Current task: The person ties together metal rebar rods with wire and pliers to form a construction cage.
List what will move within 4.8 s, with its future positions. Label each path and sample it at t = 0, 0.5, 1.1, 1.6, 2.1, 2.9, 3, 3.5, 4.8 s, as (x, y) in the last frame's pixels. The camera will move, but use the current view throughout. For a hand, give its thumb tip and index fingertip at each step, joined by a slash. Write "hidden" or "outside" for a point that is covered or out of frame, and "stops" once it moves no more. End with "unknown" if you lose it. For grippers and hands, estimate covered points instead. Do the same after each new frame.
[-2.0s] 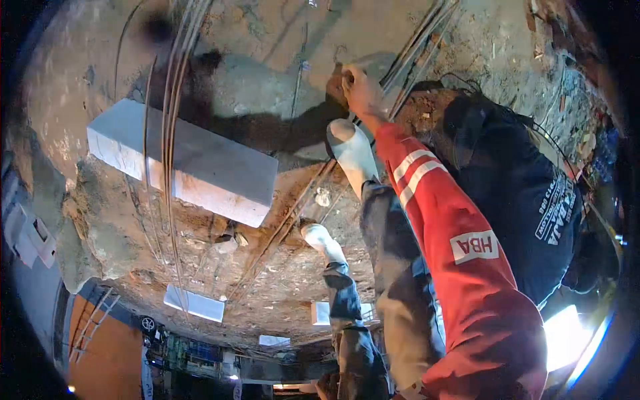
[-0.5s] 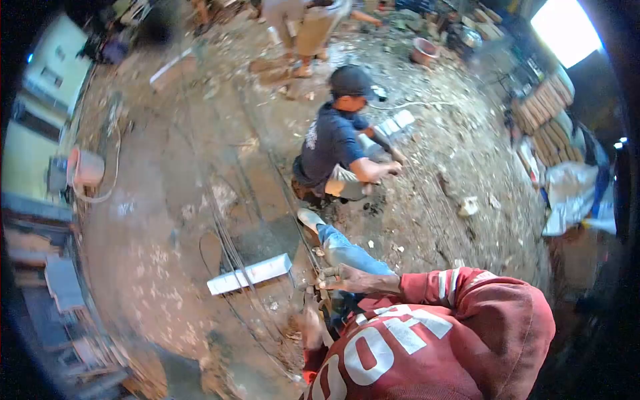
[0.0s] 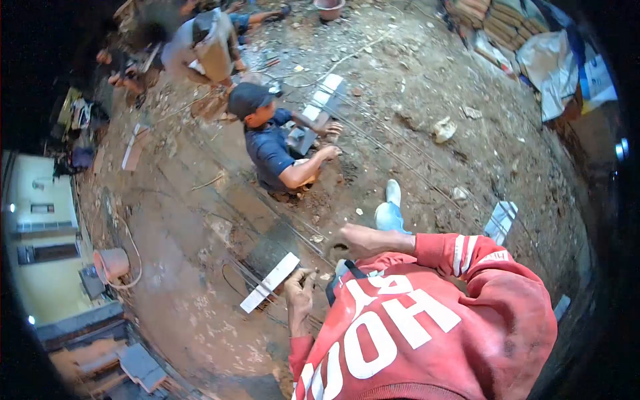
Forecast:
thin tie wire: hidden (425, 154) (430, 143) (441, 189) (452, 206) (461, 220) stops
left hand: (314, 272)/(317, 273) (417, 161)/(416, 172) (427, 136)/(427, 138) (438, 175)/(438, 182) (463, 202)/(459, 200) (466, 215)/(462, 214) stops
right hand: (334, 258)/(331, 252) (441, 134)/(432, 139) (434, 150)/(429, 150) (447, 196)/(442, 198) (464, 232)/(461, 232) (460, 222)/(456, 224) (460, 224)/(456, 225) (470, 217)/(470, 218) (463, 221)/(463, 215)

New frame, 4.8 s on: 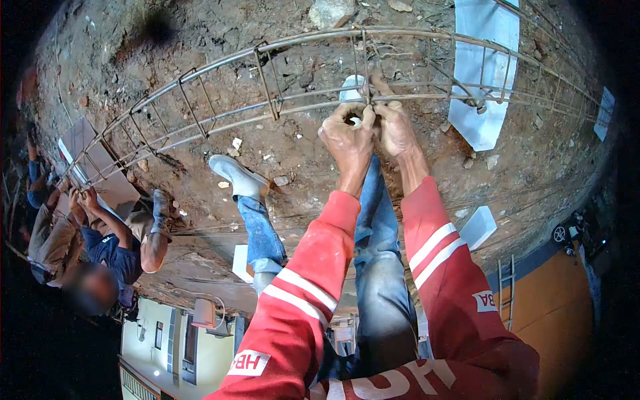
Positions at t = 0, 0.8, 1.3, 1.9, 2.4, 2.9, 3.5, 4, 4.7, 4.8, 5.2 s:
long-handled steel pliers: (460, 87) (460, 87) (460, 87) (460, 87) (460, 87) (516, 126) (412, 138) (400, 132) (384, 129) (384, 130) (389, 155)
left hand: (367, 107)/(363, 108) (368, 112)/(369, 112) (366, 116)/(368, 114) (359, 131)/(349, 123) (354, 107)/(375, 109) (376, 114)/(370, 114) (360, 122)/(358, 118) (360, 123)/(358, 122) (365, 126)/(361, 126) (365, 126)/(362, 125) (386, 120)/(383, 118)
right hand: (374, 105)/(368, 80) (374, 119)/(374, 115) (370, 111)/(372, 109) (372, 111)/(367, 114) (468, 109)/(478, 106) (570, 163)/(554, 126) (402, 144)/(396, 117) (406, 146)/(399, 121) (384, 143)/(384, 127) (384, 143)/(384, 127) (366, 146)/(376, 135)

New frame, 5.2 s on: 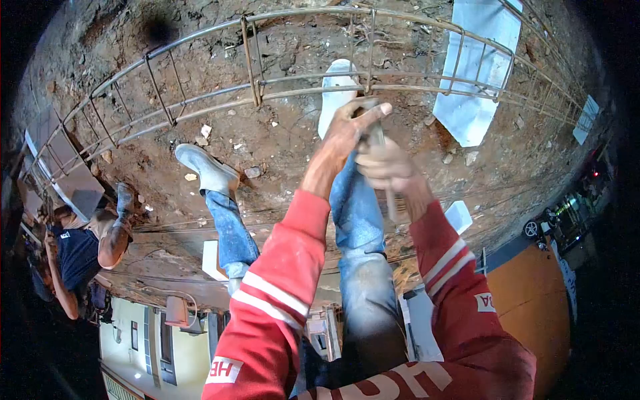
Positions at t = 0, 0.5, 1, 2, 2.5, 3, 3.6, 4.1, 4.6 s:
long-handled steel pliers: (380, 148) (378, 150) (371, 133) (371, 142) (377, 136) (381, 151) (373, 150) (373, 147) (357, 173)
left hand: (386, 109)/(379, 107) (363, 99)/(346, 109) (384, 63)/(347, 69) (372, 68)/(350, 70) (375, 72)/(353, 66) (373, 68)/(351, 64) (388, 123)/(389, 122) (388, 114)/(386, 118) (332, 141)/(337, 149)
right hand: (357, 137)/(368, 125) (370, 167)/(370, 168) (382, 169)/(389, 138) (361, 165)/(364, 153) (390, 174)/(396, 150) (370, 182)/(366, 188) (364, 184)/(365, 189) (371, 183)/(374, 177) (369, 208)/(360, 185)

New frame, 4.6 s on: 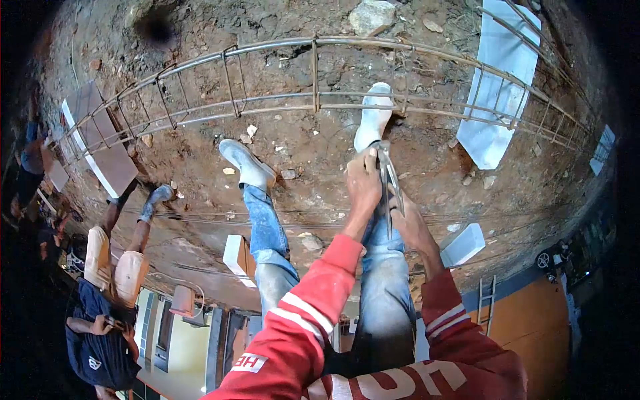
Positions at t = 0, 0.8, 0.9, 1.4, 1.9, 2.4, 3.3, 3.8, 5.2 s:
long-handled steel pliers: (388, 181) (520, 181) (507, 165) (470, 127) (438, 101) stops
thin tie wire: hidden hidden hidden hidden (288, 216) (330, 176) (317, 108) (317, 108) (322, 117)
left hand: (372, 151)/(374, 158) (313, 136)/(304, 139) (319, 127)/(311, 134) (306, 150)/(310, 154) (278, 219)/(281, 219) (306, 173)/(297, 177) (311, 94)/(305, 89) (321, 134)/(316, 118) (312, 115)/(306, 116)
right hand: (395, 211)/(390, 192) (496, 155)/(496, 141) (492, 134)/(493, 123) (420, 152)/(433, 134) (309, 220)/(297, 208) (358, 184)/(358, 175) (321, 123)/(319, 116) (329, 98)/(329, 94) (332, 130)/(336, 127)

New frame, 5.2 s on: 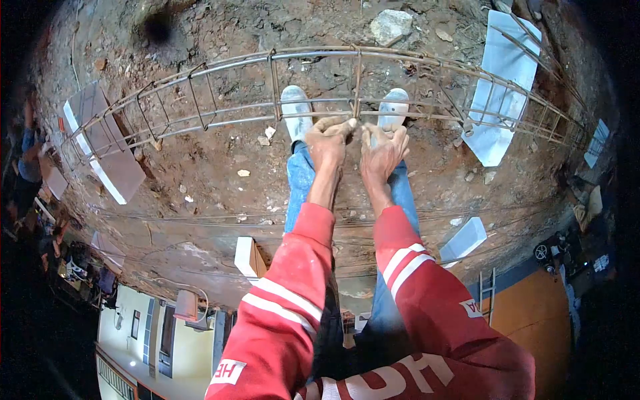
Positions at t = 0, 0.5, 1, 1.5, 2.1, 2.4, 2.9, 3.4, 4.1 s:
long-handled steel pliers: (455, 108) (455, 108) (455, 108) (470, 123) (402, 165) (372, 148) (367, 144) (355, 156) (367, 152)
left hand: (351, 119)/(343, 120) (357, 119)/(363, 129) (353, 128)/(351, 131) (358, 127)/(350, 125) (357, 133)/(357, 140) (357, 134)/(354, 144) (359, 136)/(344, 143) (357, 99)/(346, 100) (360, 96)/(346, 97)
right hand: (367, 133)/(370, 130) (364, 142)/(365, 140) (388, 152)/(403, 143) (486, 132)/(489, 128) (402, 173)/(393, 157) (375, 162)/(374, 151) (370, 157)/(372, 147) (344, 174)/(341, 175) (375, 177)/(381, 161)

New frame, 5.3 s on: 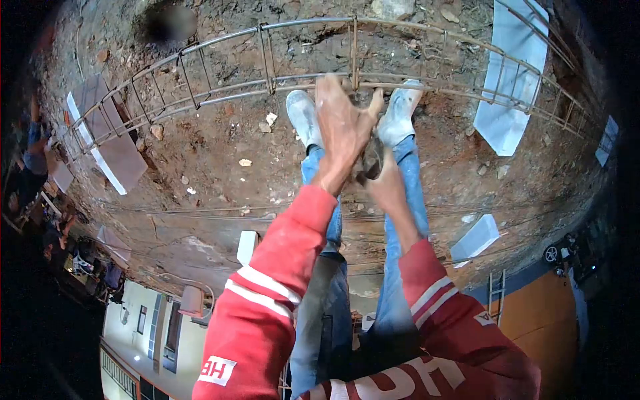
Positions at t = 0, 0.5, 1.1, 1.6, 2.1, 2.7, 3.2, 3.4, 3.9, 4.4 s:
long-handled steel pliers: (372, 150) (368, 135) hidden hidden (365, 172) (353, 187) (349, 155) (365, 146) (478, 140) (381, 74)
thin tie wire: hidden hidden hidden hidden hidden hidden hidden hidden (304, 156) (319, 135)
left hand: (377, 94)/(345, 87) (379, 104)/(387, 101) (372, 108)/(370, 105) (368, 104)/(358, 106) (374, 96)/(371, 110) (361, 148)/(358, 139) (331, 147)/(327, 137) (293, 143)/(292, 136) (303, 129)/(310, 124) (321, 123)/(325, 120)
right hand: (360, 167)/(378, 148) (371, 157)/(375, 145) (331, 153)/(327, 150) (315, 163)/(314, 155) (353, 129)/(360, 115) (339, 206)/(335, 182) (344, 174)/(347, 180) (358, 170)/(359, 172) (459, 103)/(449, 95) (387, 115)/(407, 95)

